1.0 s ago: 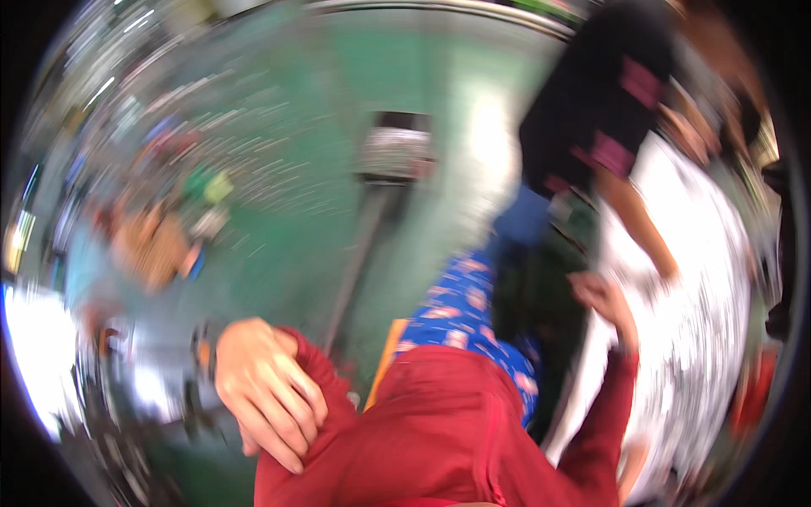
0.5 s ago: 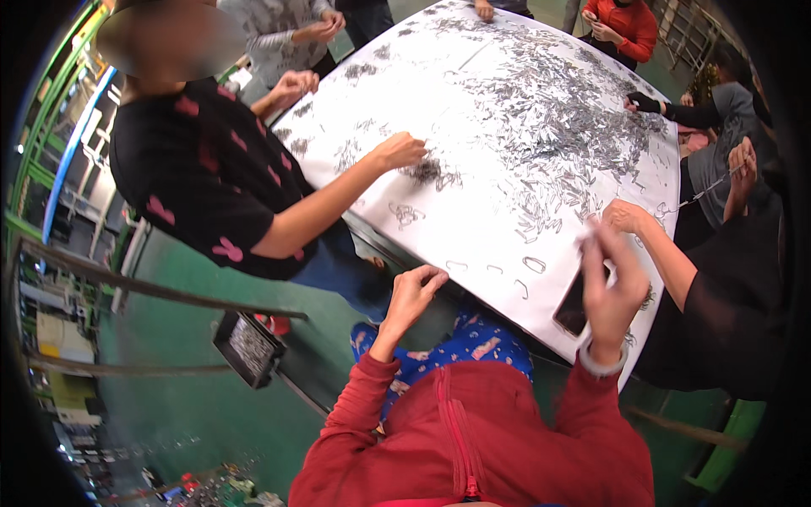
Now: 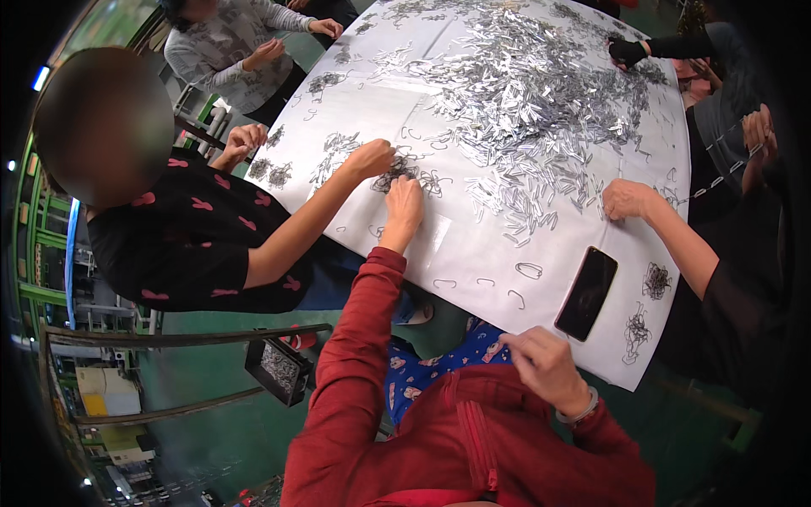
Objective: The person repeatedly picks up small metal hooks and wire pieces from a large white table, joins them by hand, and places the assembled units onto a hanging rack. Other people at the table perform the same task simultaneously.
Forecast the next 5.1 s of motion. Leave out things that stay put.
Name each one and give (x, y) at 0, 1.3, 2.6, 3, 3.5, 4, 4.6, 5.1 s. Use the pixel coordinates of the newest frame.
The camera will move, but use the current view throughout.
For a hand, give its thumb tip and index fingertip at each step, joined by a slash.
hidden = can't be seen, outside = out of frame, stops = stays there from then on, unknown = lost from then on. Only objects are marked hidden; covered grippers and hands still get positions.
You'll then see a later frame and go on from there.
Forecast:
bent wire hook: hidden hidden hidden (415, 195) (484, 273) (460, 282) (408, 304) (431, 285)
small flat metal strip: hidden hidden hidden (515, 235) (490, 281) (470, 291) (453, 285) (435, 278)
left hand: (418, 190)/(413, 188) (414, 289)/(420, 283) (417, 189)/(413, 187) (422, 203)/(421, 202) (479, 287)/(479, 282) (457, 286)/(458, 280) (415, 317)/(409, 314) (429, 321)/(424, 314)
right hand: (515, 354)/(508, 339) (573, 293)/(570, 281) (602, 280)/(601, 269) (531, 250)/(519, 238) (493, 281)/(489, 267) (481, 292)/(474, 275) (521, 210)/(522, 201) (438, 261)/(426, 243)

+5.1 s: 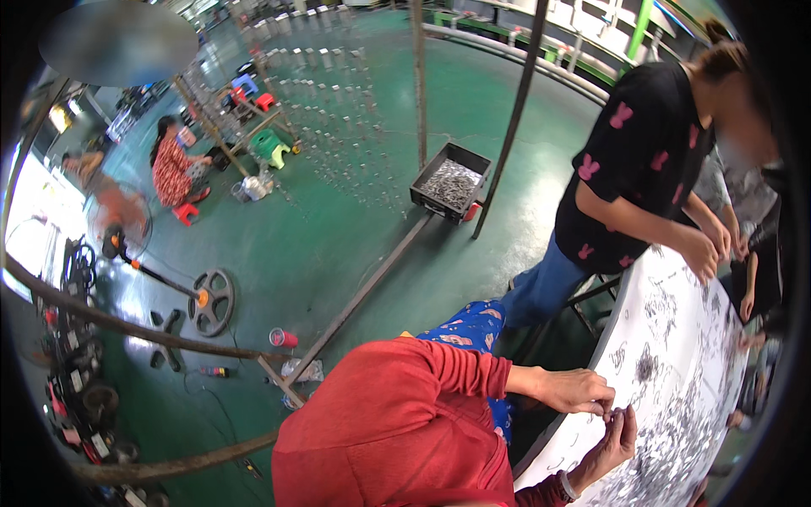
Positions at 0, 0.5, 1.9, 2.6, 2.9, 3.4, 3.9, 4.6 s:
bent wire hook: (611, 412) (580, 408) (559, 428) (564, 420) (557, 412) (555, 412) (569, 413) (586, 406)
small flat metal strip: (616, 416) (576, 412) (556, 431) (560, 423) (553, 419) (552, 415) (566, 416) (583, 409)
bent wire hook: hidden hidden hidden hidden hidden hidden (637, 380) (591, 403)
left hand: (597, 416)/(598, 410) (569, 404)/(574, 403) (632, 341)/(633, 343) (621, 383)/(626, 384) (627, 336)/(629, 333) (620, 367)/(622, 365) (625, 384)/(627, 385) (587, 404)/(591, 399)
right hand: (620, 414)/(628, 403) (584, 413)/(595, 406) (552, 432)/(566, 427) (554, 427)/(567, 421) (546, 425)/(560, 418) (544, 418)/(556, 413) (560, 421)/(572, 413) (578, 410)/(589, 407)

